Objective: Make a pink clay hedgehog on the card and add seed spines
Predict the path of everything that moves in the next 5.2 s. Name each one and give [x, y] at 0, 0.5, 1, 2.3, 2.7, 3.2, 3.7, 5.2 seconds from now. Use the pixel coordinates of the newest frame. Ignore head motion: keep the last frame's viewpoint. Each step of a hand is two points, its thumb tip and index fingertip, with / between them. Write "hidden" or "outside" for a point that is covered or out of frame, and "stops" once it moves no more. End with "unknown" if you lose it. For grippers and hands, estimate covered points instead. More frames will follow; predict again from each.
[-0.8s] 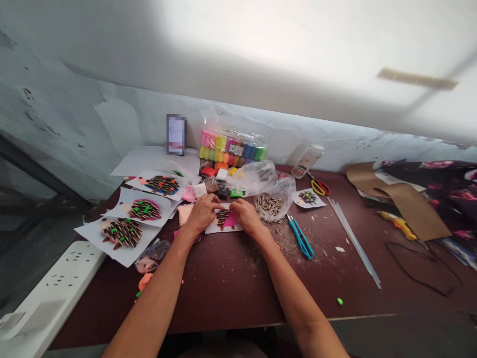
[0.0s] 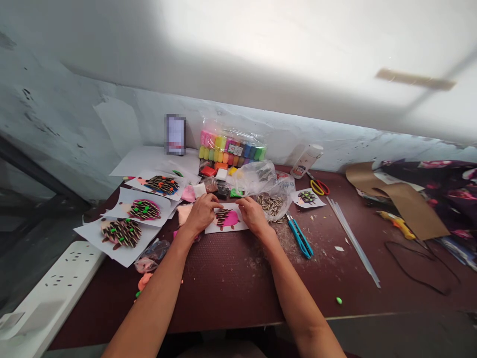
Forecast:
right hand: [241, 205]/[234, 203] [265, 202]/[260, 202] [258, 203]/[256, 202] [237, 211]/[233, 212] [235, 211]/[233, 213] [233, 212]/[230, 213] stops

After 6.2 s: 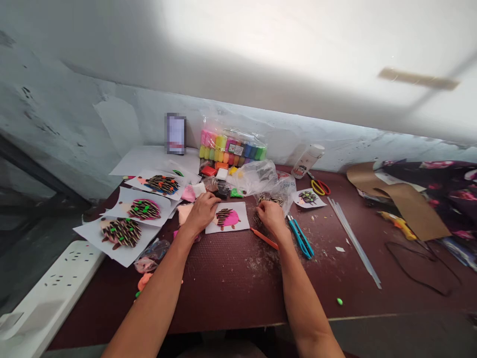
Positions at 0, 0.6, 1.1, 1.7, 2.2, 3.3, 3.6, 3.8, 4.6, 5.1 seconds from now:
right hand: [258, 209]/[257, 211] [258, 218]/[255, 219] [250, 207]/[246, 208] [241, 211]/[236, 211] [237, 210]/[233, 211] [238, 210]/[234, 208] [246, 206]/[241, 205] [245, 207]/[242, 203] [244, 203]/[241, 203] [260, 211]/[257, 211]

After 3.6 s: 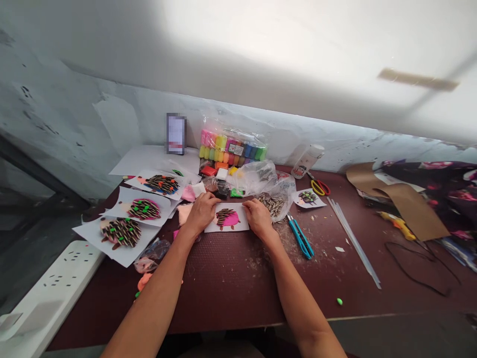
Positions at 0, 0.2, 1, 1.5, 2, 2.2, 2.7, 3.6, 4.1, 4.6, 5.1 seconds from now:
striped sunflower seed: hidden hidden hidden hidden hidden hidden [249, 211] [231, 210] [227, 212] [228, 211] hidden
right hand: [246, 206]/[241, 205] [245, 206]/[242, 203] [244, 203]/[241, 202] [260, 211]/[257, 211] [260, 215]/[259, 214] [258, 212]/[257, 213] [254, 210]/[251, 210] [236, 211]/[232, 211] [232, 211]/[228, 212] stops

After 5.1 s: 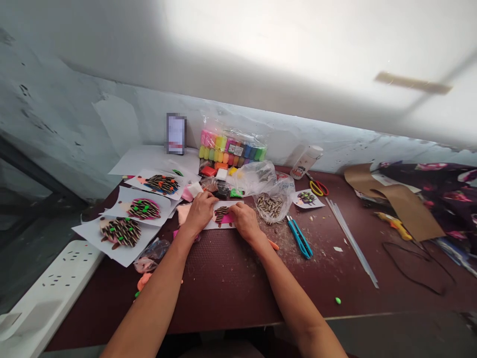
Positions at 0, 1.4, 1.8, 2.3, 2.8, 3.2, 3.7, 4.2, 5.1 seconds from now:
right hand: [231, 211]/[228, 213] [258, 226]/[255, 225] [255, 214]/[250, 214] [236, 214]/[232, 214] [231, 214]/[228, 215] [230, 215]/[227, 215] [230, 214]/[227, 216] [230, 212]/[229, 213] [260, 206]/[254, 201]

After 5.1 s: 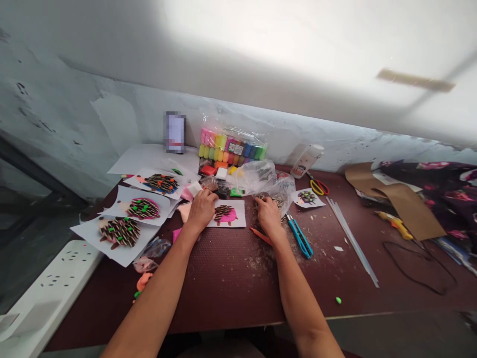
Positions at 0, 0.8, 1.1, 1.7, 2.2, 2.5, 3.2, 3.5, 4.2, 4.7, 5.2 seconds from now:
striped sunflower seed: hidden hidden hidden hidden hidden [240, 205] [239, 206] [237, 206] [233, 205] [231, 206] [230, 207]
right hand: [261, 206]/[255, 201] [261, 200]/[255, 199] [252, 205]/[248, 204] [244, 207]/[242, 207] [250, 205]/[247, 205] [244, 207]/[240, 207] [241, 206]/[239, 207] [242, 210]/[239, 209] [238, 204]/[233, 204] [236, 205]/[231, 205] [235, 206]/[231, 207]

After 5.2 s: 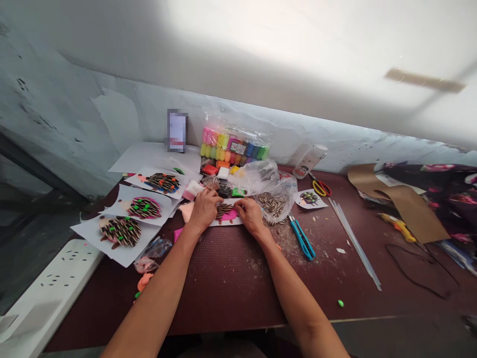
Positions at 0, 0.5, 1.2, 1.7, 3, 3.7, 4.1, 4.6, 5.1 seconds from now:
right hand: [237, 206]/[232, 207] [237, 206]/[232, 206] [237, 206]/[231, 207] [253, 202]/[247, 201] [238, 208]/[234, 206] [237, 206]/[231, 206] [237, 207]/[231, 207] [237, 206]/[230, 207] [249, 203]/[243, 203]

